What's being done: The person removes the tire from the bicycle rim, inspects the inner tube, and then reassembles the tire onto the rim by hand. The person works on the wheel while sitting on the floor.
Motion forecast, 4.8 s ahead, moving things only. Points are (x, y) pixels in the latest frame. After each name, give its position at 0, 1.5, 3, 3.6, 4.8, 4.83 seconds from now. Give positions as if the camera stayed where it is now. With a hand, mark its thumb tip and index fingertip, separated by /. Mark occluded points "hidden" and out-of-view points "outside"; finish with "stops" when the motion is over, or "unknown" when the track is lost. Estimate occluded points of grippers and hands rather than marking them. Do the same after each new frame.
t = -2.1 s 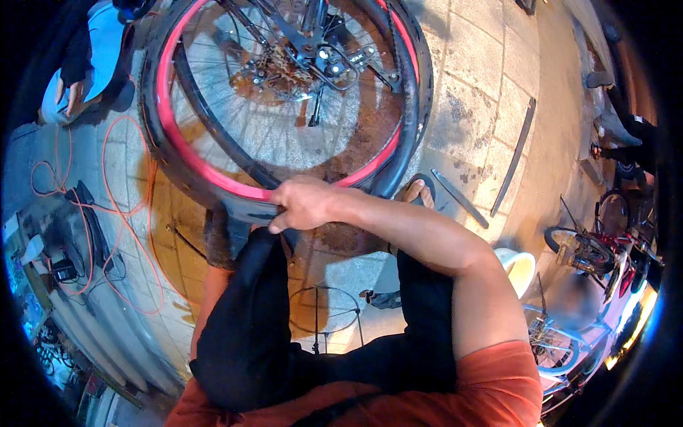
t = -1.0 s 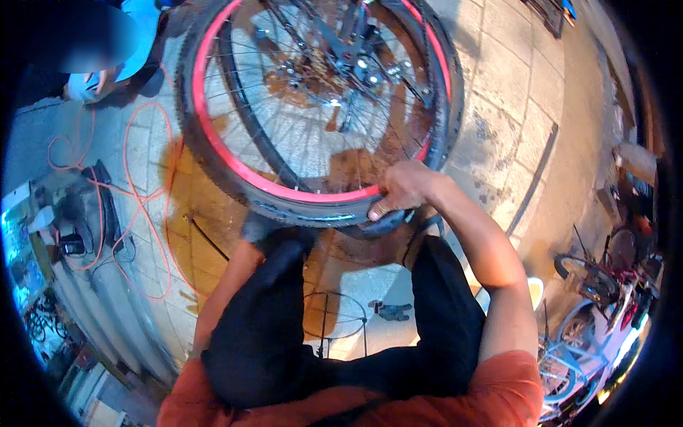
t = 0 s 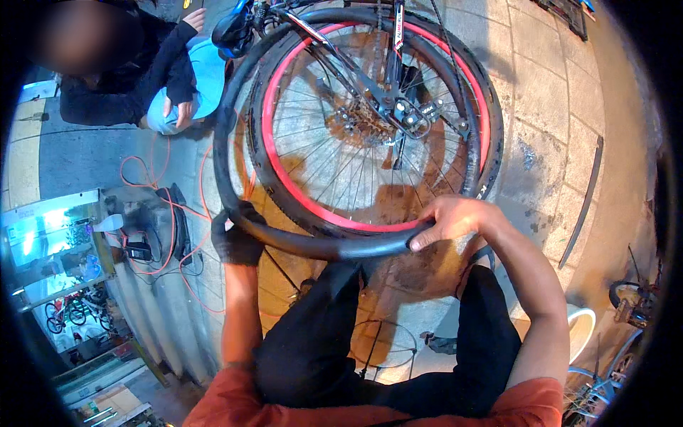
rear bicycle wheel with red rim and black tire: (374, 123) (379, 125) (396, 127) (380, 130) stops
black inner tube: (309, 248) (503, 119) (403, 30) (520, 121) stops
left hand: (219, 211)/(238, 200) (304, 210)/(306, 212) (346, 215)/(344, 214) (318, 217)/(323, 215) (282, 206)/(302, 204) (281, 206)/(300, 201)
right hand: (415, 246)/(421, 233) (438, 222)/(432, 202) (380, 117)/(381, 115) (360, 260)/(360, 223) (418, 258)/(419, 242) (420, 258)/(421, 241)

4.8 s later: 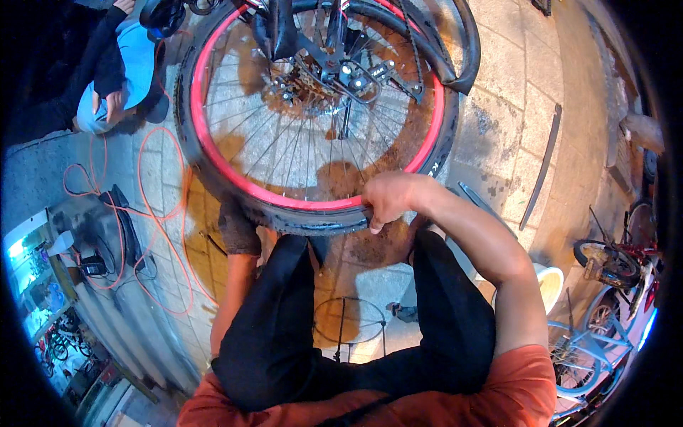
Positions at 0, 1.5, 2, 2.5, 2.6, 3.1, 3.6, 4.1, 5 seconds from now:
left hand: (220, 193)/(240, 185) (215, 191)/(236, 178) (233, 200)/(252, 198) (243, 201)/(241, 194) (244, 202)/(239, 191) (267, 215)/(263, 204) (248, 205)/(260, 209) (257, 214)/(252, 195) (232, 200)/(223, 181)
right hand: (376, 232)/(375, 214) (356, 232)/(353, 216) (305, 236)/(298, 225) (361, 232)/(365, 218) (369, 230)/(372, 215) (309, 236)/(307, 224) (301, 233)/(300, 224) (341, 231)/(347, 220) (390, 223)/(387, 210)

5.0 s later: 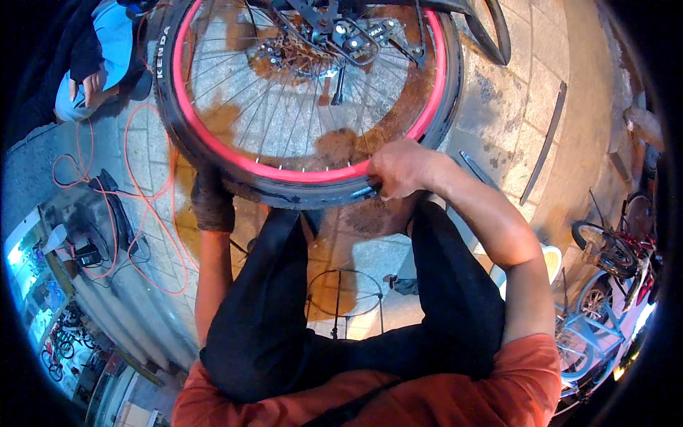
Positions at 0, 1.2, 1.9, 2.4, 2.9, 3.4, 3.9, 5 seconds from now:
left hand: (219, 173)/(209, 154) (230, 182)/(237, 166) (228, 178)/(222, 164) (257, 194)/(251, 183) (246, 188)/(255, 181) (219, 179)/(241, 166) (221, 182)/(229, 168) (238, 190)/(249, 183)
right hand: (388, 193)/(385, 179) (351, 208)/(341, 192) (374, 202)/(377, 185) (282, 209)/(277, 196) (318, 210)/(317, 198) (352, 204)/(346, 193) (378, 199)/(371, 187) (320, 212)/(323, 200)

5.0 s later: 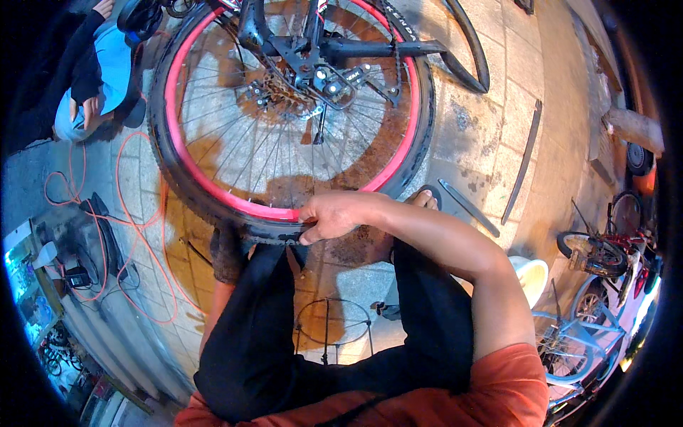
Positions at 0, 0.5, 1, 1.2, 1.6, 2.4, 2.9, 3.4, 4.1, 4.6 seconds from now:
left hand: (228, 222)/(237, 215) (233, 220)/(239, 210) (217, 213)/(224, 198) (230, 224)/(248, 213) (224, 218)/(236, 208) (238, 220)/(228, 203) (219, 214)/(229, 205) (220, 218)/(214, 199) (240, 232)/(244, 223) (228, 221)/(210, 198)
right hand: (306, 243)/(308, 232) (347, 237)/(338, 220) (339, 239)/(338, 224) (283, 247)/(285, 234) (294, 243)/(287, 231) (340, 237)/(334, 220) (360, 232)/(362, 209) (380, 224)/(377, 203) (282, 246)/(284, 233) (289, 240)/(282, 229)

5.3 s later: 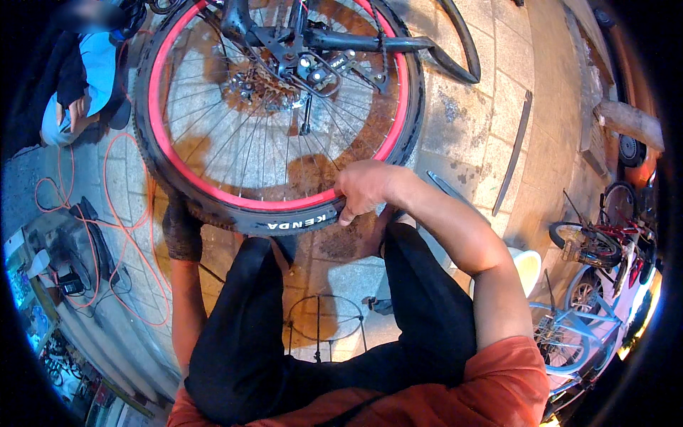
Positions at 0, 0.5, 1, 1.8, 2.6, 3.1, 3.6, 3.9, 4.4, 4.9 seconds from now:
rear bicycle wheel with red rim and black tire: (279, 96) (278, 93) (271, 86) (267, 83) (274, 89) (282, 88) (273, 93) (270, 94) (279, 94) (272, 96)
left hand: (197, 205)/(172, 180) (246, 225)/(245, 217) (232, 214)/(236, 204) (252, 219)/(247, 205) (252, 216)/(234, 198) (252, 210)/(240, 191) (239, 222)/(226, 208) (235, 219)/(214, 202) (228, 221)/(217, 208) (233, 216)/(229, 208)
right hand: (347, 223)/(350, 205) (264, 238)/(271, 223) (318, 241)/(331, 216) (240, 229)/(244, 218) (319, 238)/(315, 220) (330, 235)/(332, 219) (287, 241)/(289, 223) (334, 233)/(331, 215) (347, 228)/(350, 212) (264, 240)/(262, 220)

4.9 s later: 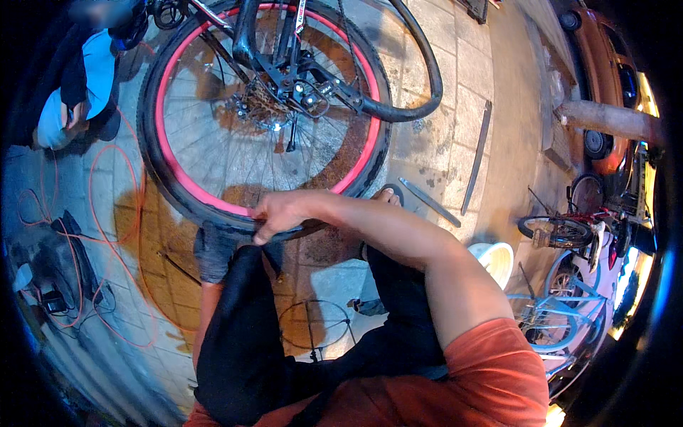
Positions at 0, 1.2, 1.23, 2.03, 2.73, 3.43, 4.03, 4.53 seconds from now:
rear bicycle wheel with red rim and black tire: (265, 112) (266, 121) (264, 124) (261, 130) (260, 123) (263, 115) stops
left hand: (227, 224)/(222, 217) (224, 228)/(224, 224) (223, 228)/(222, 223) (230, 230)/(227, 218) (219, 223)/(224, 216) (237, 233)/(234, 222) (209, 220)/(215, 212) (221, 232)/(222, 220)
right hand: (260, 242)/(255, 226) (269, 237)/(271, 229) (277, 237)/(279, 229) (327, 231)/(324, 219) (332, 235)/(320, 218) (258, 243)/(254, 231) (336, 226)/(336, 211) (296, 241)/(302, 225)

